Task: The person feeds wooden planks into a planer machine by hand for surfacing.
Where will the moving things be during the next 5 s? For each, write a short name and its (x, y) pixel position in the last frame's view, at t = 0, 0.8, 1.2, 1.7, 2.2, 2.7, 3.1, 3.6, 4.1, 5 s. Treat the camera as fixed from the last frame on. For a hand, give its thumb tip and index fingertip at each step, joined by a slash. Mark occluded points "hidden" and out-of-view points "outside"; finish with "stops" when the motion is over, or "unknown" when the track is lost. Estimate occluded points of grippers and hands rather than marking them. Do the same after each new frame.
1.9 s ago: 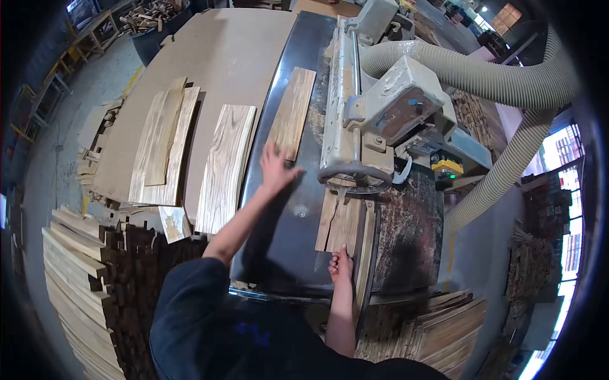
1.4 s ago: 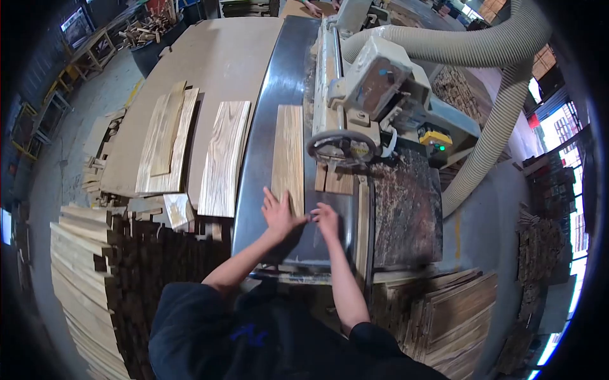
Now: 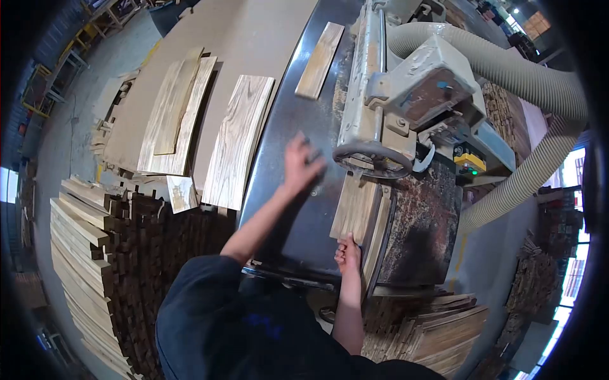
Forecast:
narrow pale grained plank: (320, 60) (308, 234) (337, 282) (341, 261) (349, 223) (348, 198) (352, 188) hidden hidden hidden
narrow golden plank: hidden hidden hidden hidden (332, 113) (320, 98) (293, 155) (322, 273) (359, 238) (364, 199)
left hand: (325, 169)/(317, 153) (296, 273)/(285, 249) (317, 298)/(315, 282) (335, 274)/(332, 255) (343, 223)/(344, 207) (310, 150)/(298, 134) (267, 202)/(286, 198) (313, 291)/(309, 271) (356, 250)/(354, 224) (242, 187)/(223, 161)
right hand: (350, 232)/(339, 241) (297, 283)/(306, 266) (321, 313)/(332, 301) (324, 300)/(333, 287) (336, 258)/(345, 248) (349, 220)/(355, 214) (337, 207)/(341, 201) (308, 311)/(305, 304) (341, 273)/(328, 275) (349, 222)/(340, 226)

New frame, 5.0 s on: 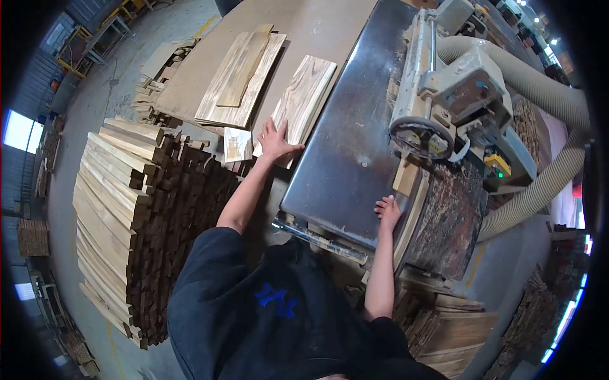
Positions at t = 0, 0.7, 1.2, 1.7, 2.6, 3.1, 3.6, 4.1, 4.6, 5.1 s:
wide pale plank with dark grain: (297, 106) (356, 218) (386, 219) (392, 190) (402, 164) hidden hidden hidden hidden hidden
narrow brownish plank: hidden hidden hidden (400, 10) (370, 132) (393, 250) (406, 206) (407, 182) (413, 170) hidden
narrow light plank: hidden hidden hidden hidden hidden (425, 66) (425, 66) (374, 88) (376, 153) (399, 255)
left hand: (300, 147)/(286, 121) (331, 239)/(327, 217) (370, 243)/(363, 218) (385, 199)/(378, 181) (356, 157)/(360, 147) (366, 263)/(373, 248) (400, 208)/(404, 195) (366, 141)/(358, 118) (337, 175)/(353, 175) (351, 263)/(354, 243)
right hand: (392, 195)/(382, 199) (347, 272)/(361, 256) (364, 267)/(357, 266) (384, 225)/(375, 233) (382, 196)/(376, 197) (347, 278)/(345, 274) (384, 229)/(369, 231) (398, 199)/(384, 203) (391, 188)/(380, 188) (348, 276)/(342, 271)

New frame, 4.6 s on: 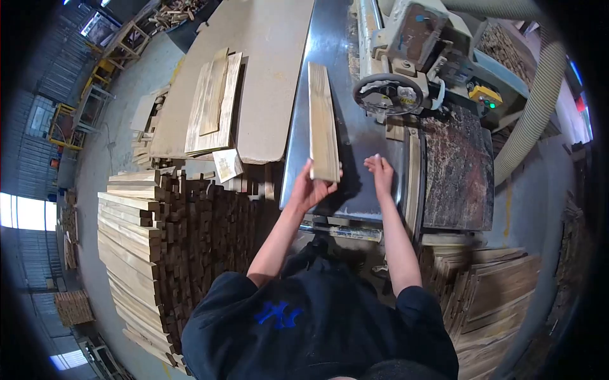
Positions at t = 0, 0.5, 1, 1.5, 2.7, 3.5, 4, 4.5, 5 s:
narrow light plank: (323, 122) (394, 217) (400, 170) (377, 144) hidden hidden hidden hidden hidden
narrow wavy-edged tan plank: (213, 91) (213, 91) (213, 91) (213, 94) (352, 189) (389, 174) (390, 150) (390, 134) hidden
pale streaked plank: hidden hidden hidden hidden hidden (338, 10) (338, 10) (308, 129) (359, 196)
left hand: (312, 159)/(331, 154) (363, 243)/(360, 222) (379, 187)/(381, 178) (232, 100)/(224, 102) (342, 254)/(337, 233) (384, 198)/(378, 195) (362, 137)/(358, 129) (299, 145)/(324, 146) (346, 213)/(337, 197)
right hand: (379, 155)/(369, 160) (365, 257)/(359, 254) (386, 206)/(371, 213) (393, 172)/(383, 180) (353, 256)/(348, 254) (386, 217)/(375, 225) (392, 174)/(382, 183) (390, 142)/(381, 149) (351, 248)/(343, 249)

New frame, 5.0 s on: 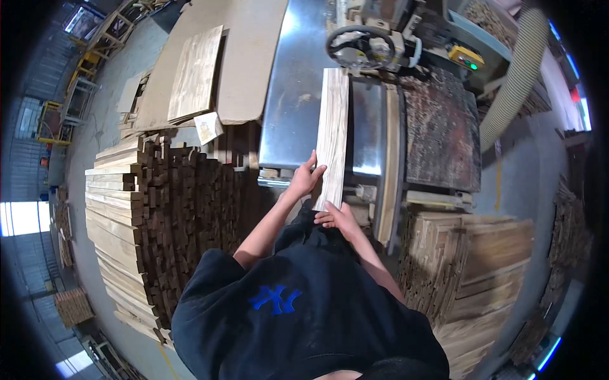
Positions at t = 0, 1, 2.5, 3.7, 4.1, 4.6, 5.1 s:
pale streaked plank: (332, 138) (363, 104) hidden hidden hidden hidden hidden
wide yellowish plank: (195, 74) (195, 74) (300, 118) (350, 114) (352, 95) (353, 72) outside
wide reddish-brown plank: hidden hidden (194, 79) (194, 79) (194, 79) (199, 81) (229, 106)
left hand: (324, 164)/(315, 150) (353, 96)/(343, 96) (314, 200)/(287, 166) (324, 173)/(319, 137) (287, 107)/(285, 96) (206, 112)/(192, 116) (267, 136)/(262, 137)
right hand: (331, 199)/(323, 203) (372, 135)/(361, 144) (327, 197)/(341, 168) (369, 169)/(358, 180) (380, 138)/(373, 143) (372, 105)/(367, 114) (288, 169)/(299, 139)

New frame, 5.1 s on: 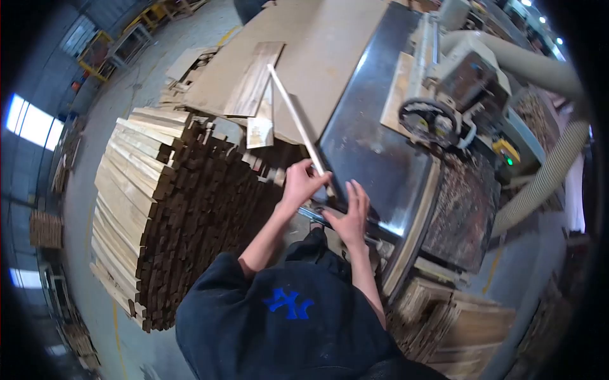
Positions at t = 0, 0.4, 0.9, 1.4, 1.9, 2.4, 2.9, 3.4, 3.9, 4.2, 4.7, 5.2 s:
wide yellowish plank: (398, 90) (398, 90) (398, 90) (398, 90) (398, 90) (398, 90) (398, 90) (398, 90) (398, 90) (398, 90) (398, 90) (355, 88)
wide reddish-brown plank: (301, 128) (362, 217) (402, 198) (409, 148) (394, 121) (392, 88) (392, 88) (392, 88) (392, 88) (392, 88) (392, 88) hidden
wide striped plank: (253, 80) (253, 80) (253, 80) (253, 80) (253, 80) (246, 74) (335, 149) (399, 217) (406, 195) (410, 172) (407, 156) (409, 143)
left hand: (325, 171)/(318, 169) (345, 247)/(340, 222) (383, 212)/(377, 194) (398, 163)/(392, 151) (285, 91)/(280, 89) (249, 112)/(241, 105) (322, 179)/(317, 168) (367, 233)/(368, 210) (385, 208)/(385, 190) (395, 181)/(395, 168) (348, 79)/(340, 73) (339, 133)/(331, 108)
right hand: (333, 208)/(354, 185) (357, 269)/(359, 265) (383, 252)/(371, 251) (402, 209)/(389, 214) (415, 180)/(405, 185) (398, 166)/(397, 168) (351, 210)/(359, 193) (370, 263)/(366, 261) (388, 238)/(372, 242) (398, 213)/(386, 216) (414, 183)/(403, 189) (406, 163)/(400, 164)

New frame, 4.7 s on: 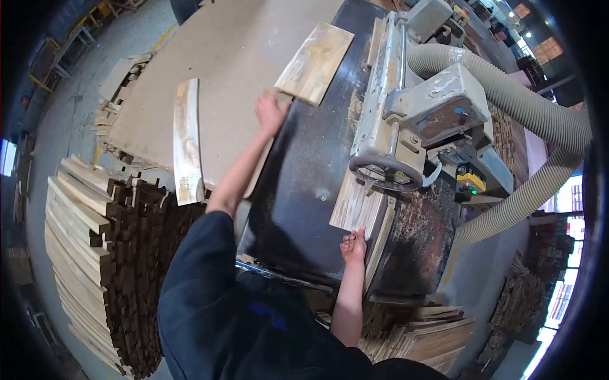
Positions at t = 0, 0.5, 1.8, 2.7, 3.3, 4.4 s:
wide yellowish plank: (315, 63) (295, 139) (352, 217) (354, 163) hidden hidden
wide reddish-brown plank: (375, 43) hidden hidden (282, 61) (279, 150) (346, 228)
wide striped plank: (358, 202) (362, 187) stops
left hand: (290, 107)/(279, 98) (278, 183)/(267, 151) (311, 265)/(321, 229) (278, 105)/(257, 86) (288, 214)/(271, 188) (325, 284)/(337, 257)
right hand: (366, 226)/(354, 233) (357, 211)/(350, 210) (354, 263)/(341, 270) (377, 200)/(365, 210) (329, 247)/(323, 248) (346, 276)/(327, 282)

